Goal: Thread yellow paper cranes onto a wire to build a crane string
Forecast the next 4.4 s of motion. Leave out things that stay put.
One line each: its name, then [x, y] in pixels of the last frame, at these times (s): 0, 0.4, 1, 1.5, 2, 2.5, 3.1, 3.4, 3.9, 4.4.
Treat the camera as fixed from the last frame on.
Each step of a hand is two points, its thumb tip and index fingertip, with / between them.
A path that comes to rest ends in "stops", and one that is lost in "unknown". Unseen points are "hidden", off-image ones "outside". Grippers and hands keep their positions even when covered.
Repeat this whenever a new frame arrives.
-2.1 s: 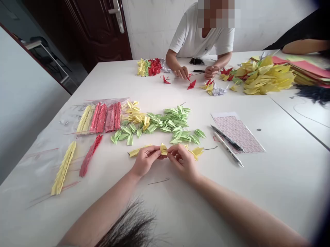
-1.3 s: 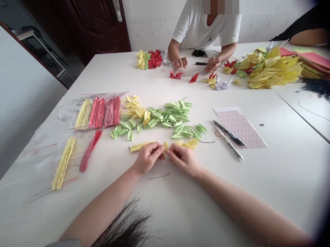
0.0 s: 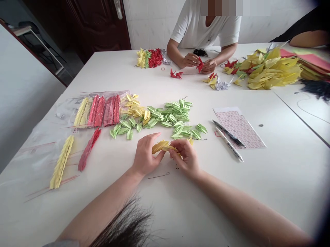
string of yellow paper cranes: [163, 145] [162, 144] [163, 146] [165, 146] [164, 147] [165, 148] [167, 148] [167, 148] [167, 157] [167, 150]
left hand: [164, 149]/[162, 134] [167, 149]/[161, 147] [165, 147]/[165, 148] [165, 148]/[165, 151] [162, 143]/[161, 152] [167, 150]/[165, 151] [168, 151]/[166, 151] [168, 151]/[166, 150] [168, 153]/[170, 164] [167, 148]/[165, 156]
right hand: [170, 150]/[171, 145] [179, 140]/[178, 141] [176, 144]/[175, 145] [180, 142]/[179, 143] [179, 140]/[179, 144] [180, 140]/[180, 144] [179, 143]/[176, 145] [177, 144]/[176, 147] [174, 143]/[180, 155] [175, 143]/[181, 152]

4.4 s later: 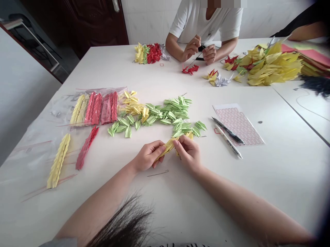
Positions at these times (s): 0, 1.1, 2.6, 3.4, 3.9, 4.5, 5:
string of yellow paper cranes: [166, 148] [164, 146] [152, 147] [152, 145] [159, 135] [164, 146] [165, 151]
left hand: [166, 146]/[164, 154] [168, 148]/[166, 152] [156, 134]/[160, 143] [149, 130]/[155, 135] [162, 141]/[164, 140] [163, 148]/[164, 153] [164, 152]/[162, 159]
right hand: [174, 141]/[180, 150] [173, 141]/[169, 138] [175, 147]/[172, 142] [157, 157]/[157, 159] [162, 146]/[164, 151] [168, 149]/[164, 143] [171, 148]/[165, 146]

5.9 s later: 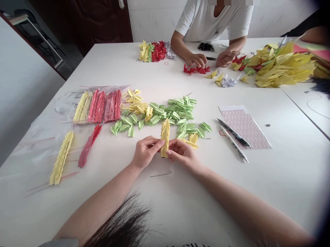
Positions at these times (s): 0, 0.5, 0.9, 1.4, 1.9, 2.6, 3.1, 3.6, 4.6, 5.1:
left hand: [165, 141]/[165, 147] [167, 144]/[164, 149] [168, 146]/[164, 151] [170, 148]/[166, 145] [171, 153]/[165, 156] [168, 152]/[165, 156] [167, 153]/[163, 157] [169, 153]/[160, 159] [173, 156]/[169, 154] [171, 151]/[169, 151]
right hand: [166, 150]/[167, 148] [169, 145]/[169, 147] [168, 146]/[171, 152] [169, 150]/[172, 147] [169, 149]/[168, 144] [170, 149]/[169, 150] [170, 150]/[168, 152] [169, 149]/[171, 141] [170, 151]/[170, 152] [171, 148]/[171, 148]

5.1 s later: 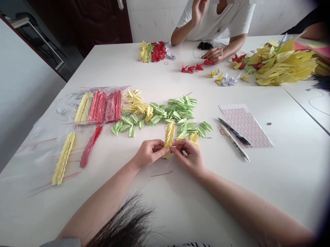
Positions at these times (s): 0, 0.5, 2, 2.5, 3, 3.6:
string of yellow paper cranes: [169, 139] [169, 141] [169, 144] [170, 145] [168, 150] [169, 149]
left hand: [171, 150]/[170, 151] [171, 149]/[166, 155] [169, 148]/[167, 153] [172, 151]/[169, 152] [171, 149]/[165, 155] [170, 149]/[165, 155]
right hand: [172, 147]/[172, 147] [176, 145]/[173, 138] [175, 150]/[170, 153] [177, 144]/[175, 139] [174, 146]/[173, 146] [178, 144]/[179, 135]

